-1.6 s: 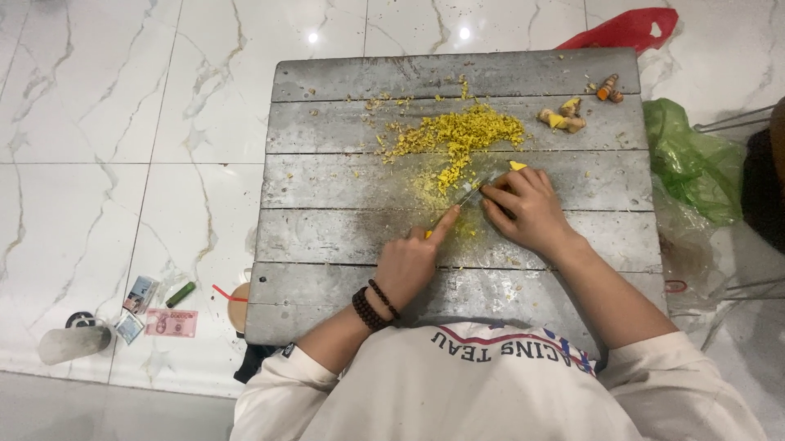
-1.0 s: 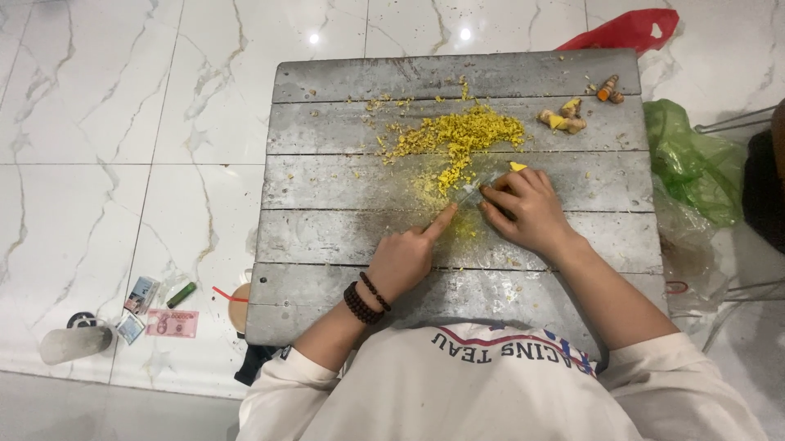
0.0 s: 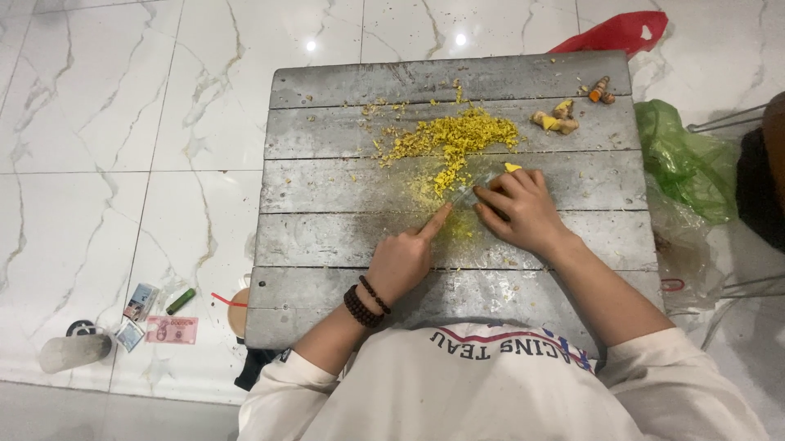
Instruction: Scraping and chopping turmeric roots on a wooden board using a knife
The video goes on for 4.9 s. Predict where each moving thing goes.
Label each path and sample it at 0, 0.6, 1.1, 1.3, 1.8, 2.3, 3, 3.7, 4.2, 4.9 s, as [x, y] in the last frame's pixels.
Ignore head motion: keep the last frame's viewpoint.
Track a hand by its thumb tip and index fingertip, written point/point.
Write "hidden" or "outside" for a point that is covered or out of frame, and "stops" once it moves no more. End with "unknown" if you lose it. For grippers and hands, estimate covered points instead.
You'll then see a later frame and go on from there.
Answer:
thin turmeric sliver: hidden [501, 185] [485, 187] [484, 187] [481, 192] [483, 195] [473, 196] [471, 196] hidden hidden
right hand: [478, 204]/[477, 193] [507, 188]/[510, 184] [487, 189]/[491, 188] [486, 189]/[491, 186] [486, 195]/[482, 186] [495, 197]/[495, 192] [482, 213]/[479, 207] [482, 210]/[479, 202] stops

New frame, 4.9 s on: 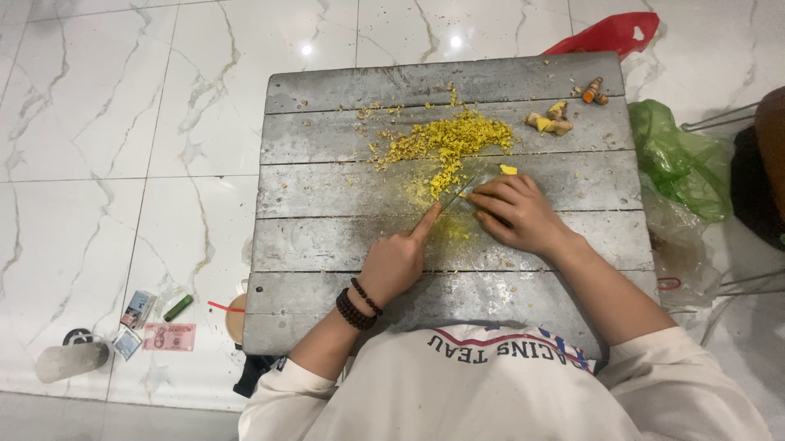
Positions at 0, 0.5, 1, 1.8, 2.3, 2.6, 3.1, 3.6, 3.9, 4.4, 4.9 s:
right hand: [476, 213]/[469, 200] [484, 198]/[482, 195] [475, 210]/[475, 202] stops

